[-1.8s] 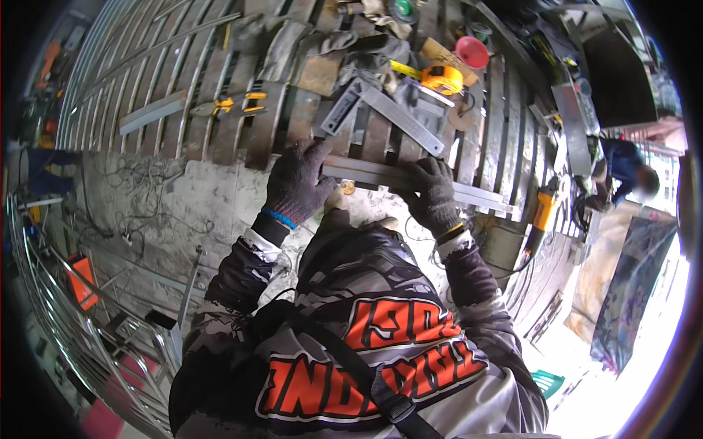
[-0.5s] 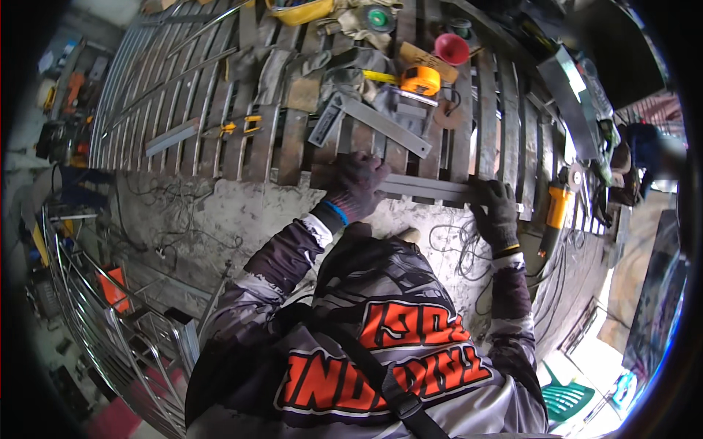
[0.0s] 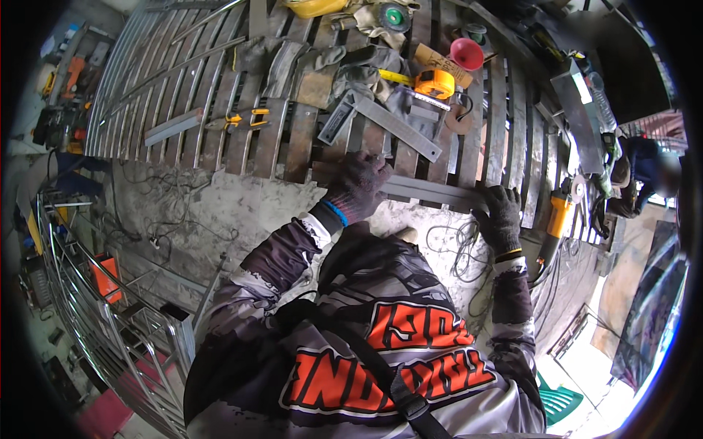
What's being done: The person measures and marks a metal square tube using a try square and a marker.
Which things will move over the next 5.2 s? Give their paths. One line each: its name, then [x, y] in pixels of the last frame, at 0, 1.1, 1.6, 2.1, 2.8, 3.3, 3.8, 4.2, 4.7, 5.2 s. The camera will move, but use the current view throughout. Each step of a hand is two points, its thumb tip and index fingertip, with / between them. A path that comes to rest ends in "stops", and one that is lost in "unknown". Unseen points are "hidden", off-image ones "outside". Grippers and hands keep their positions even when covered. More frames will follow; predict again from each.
steel try square with black handle: [370, 112] [370, 112] [363, 115] [371, 120] [436, 226] [468, 273] [474, 284] [428, 174] [477, 221] [515, 202]
marker pen: [431, 102] [431, 102] [431, 102] [431, 102] [516, 219] [510, 248] [515, 260] [575, 275] [493, 273] [537, 281]
left hand: [381, 194]/[387, 173] [412, 188]/[414, 160] [338, 127]/[325, 98] [342, 123]/[333, 96] [441, 174]/[443, 152] [481, 236]/[487, 223] [485, 250]/[485, 244] [437, 188]/[436, 184] [463, 199]/[471, 177] [459, 174]/[458, 160]
right hand: [474, 212]/[480, 187] [486, 211]/[508, 180] [477, 179]/[478, 163] [441, 115]/[436, 100] [509, 240]/[509, 230] [498, 260]/[499, 253] [501, 250]/[499, 248] [565, 265]/[553, 261] [470, 271]/[473, 254] [512, 265]/[516, 256]

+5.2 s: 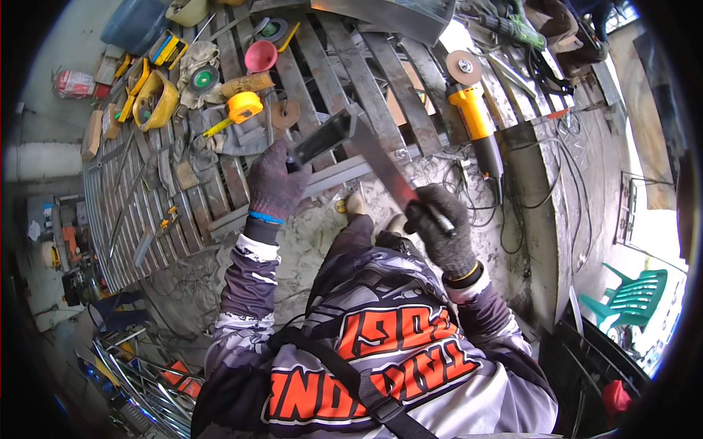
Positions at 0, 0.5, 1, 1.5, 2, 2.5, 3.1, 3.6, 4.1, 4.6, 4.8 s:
steel try square with black handle: [368, 146] [428, 160] [383, 185] [361, 173] stops
marker pen: [439, 217] [466, 227] [426, 241] [401, 218] [405, 217] [399, 220] stops
left hand: [304, 161]/[294, 151] [311, 126]/[305, 123] [337, 174]/[340, 147] [336, 181]/[338, 149] [346, 185]/[344, 152] [340, 180]/[345, 156] [340, 180]/[345, 154] [344, 182]/[346, 154] [342, 180]/[346, 154] [341, 182]/[355, 160] [341, 181]/[356, 159]
right hand: [412, 211]/[413, 198] [442, 222]/[440, 215] [403, 238]/[400, 232] [376, 220]/[375, 217] stops

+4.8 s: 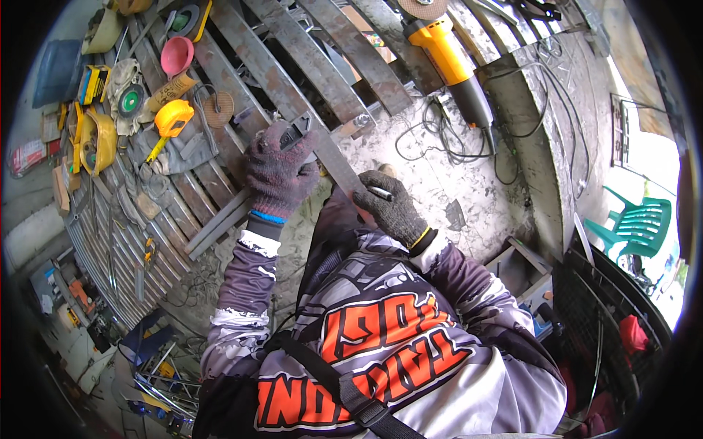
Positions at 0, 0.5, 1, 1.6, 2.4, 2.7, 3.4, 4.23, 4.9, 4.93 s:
marker pen: [378, 192] [377, 192] [376, 191] [376, 193] [377, 192] [376, 191] [378, 191] [378, 192] [401, 192] [407, 188]
right hand: [355, 198]/[355, 190] [351, 195]/[354, 191] [350, 198]/[353, 193] [351, 199]/[354, 194] [352, 197]/[355, 194] [352, 198]/[354, 192] [353, 197]/[354, 194] [352, 197]/[355, 194] [372, 188]/[370, 178] [380, 184]/[377, 172]

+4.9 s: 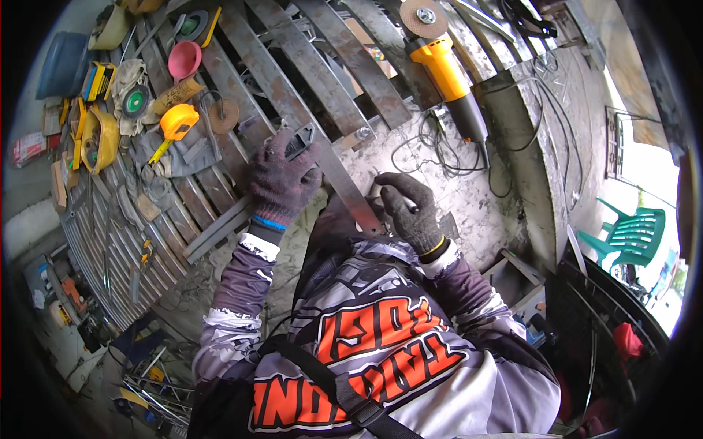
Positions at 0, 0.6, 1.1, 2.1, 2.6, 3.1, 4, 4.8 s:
steel try square with black handle: [332, 165] [336, 165] [335, 166] [335, 165] [335, 167] [332, 164] [273, 179] [166, 131]
marker pen: [404, 200] [376, 178] [368, 171] [373, 173] [369, 172] [382, 209] [377, 210] [410, 180]
left hand: [311, 168]/[317, 144] [315, 168]/[318, 145] [316, 168]/[319, 143] [313, 168]/[317, 144] [314, 168]/[318, 144] [310, 166]/[313, 138] [212, 170]/[215, 165] [156, 169]/[153, 167]
right hand: [378, 195]/[375, 183] [356, 177]/[354, 158] [352, 174]/[350, 156] [355, 175]/[352, 159] [351, 174]/[348, 158] [363, 211]/[367, 198] [360, 216]/[356, 206] [391, 183]/[387, 171]

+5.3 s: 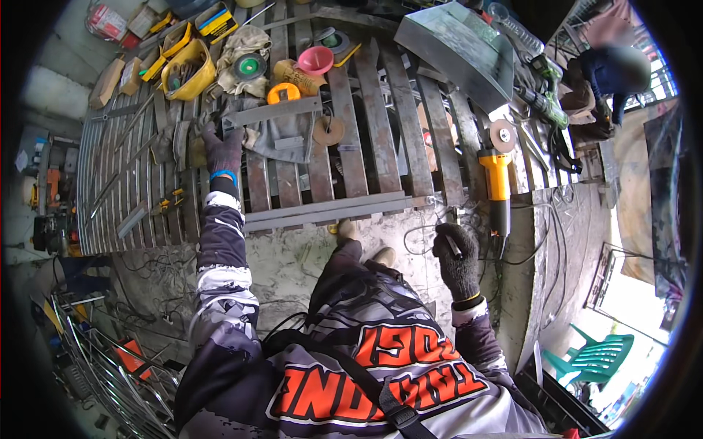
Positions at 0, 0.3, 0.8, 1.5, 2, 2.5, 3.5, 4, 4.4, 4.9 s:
steel try square with black handle: [258, 114] [238, 123] [237, 133] [319, 227] [307, 228] [322, 241] [349, 250] stops
marker pen: [451, 244] [445, 221] [429, 201] [430, 201] [461, 226] [445, 230] [429, 213] stops
shorter gray metal square tube: [314, 207] [314, 207] [314, 207] [314, 207] [319, 200] [316, 174] [301, 180] stops
left hand: [231, 132]/[208, 129] [224, 140]/[208, 136] [220, 153]/[204, 148] [297, 199]/[296, 178] [288, 203]/[289, 176] [296, 203]/[299, 180] [328, 217]/[329, 204] [321, 220]/[329, 206] stops
right hand: [437, 236]/[435, 228] [437, 217]/[436, 206] [428, 200]/[420, 186] [427, 202]/[425, 184] [450, 215]/[456, 210] [423, 222]/[430, 210] [404, 210]/[411, 198] [402, 212]/[412, 203] stops

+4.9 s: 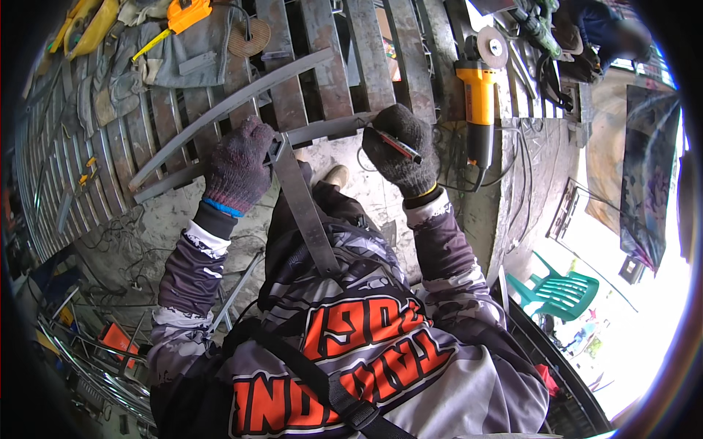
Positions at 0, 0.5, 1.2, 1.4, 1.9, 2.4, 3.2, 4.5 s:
marker pen: [394, 144] [393, 143] [395, 143] [393, 141] [399, 153] [391, 158] [388, 157] [386, 154]

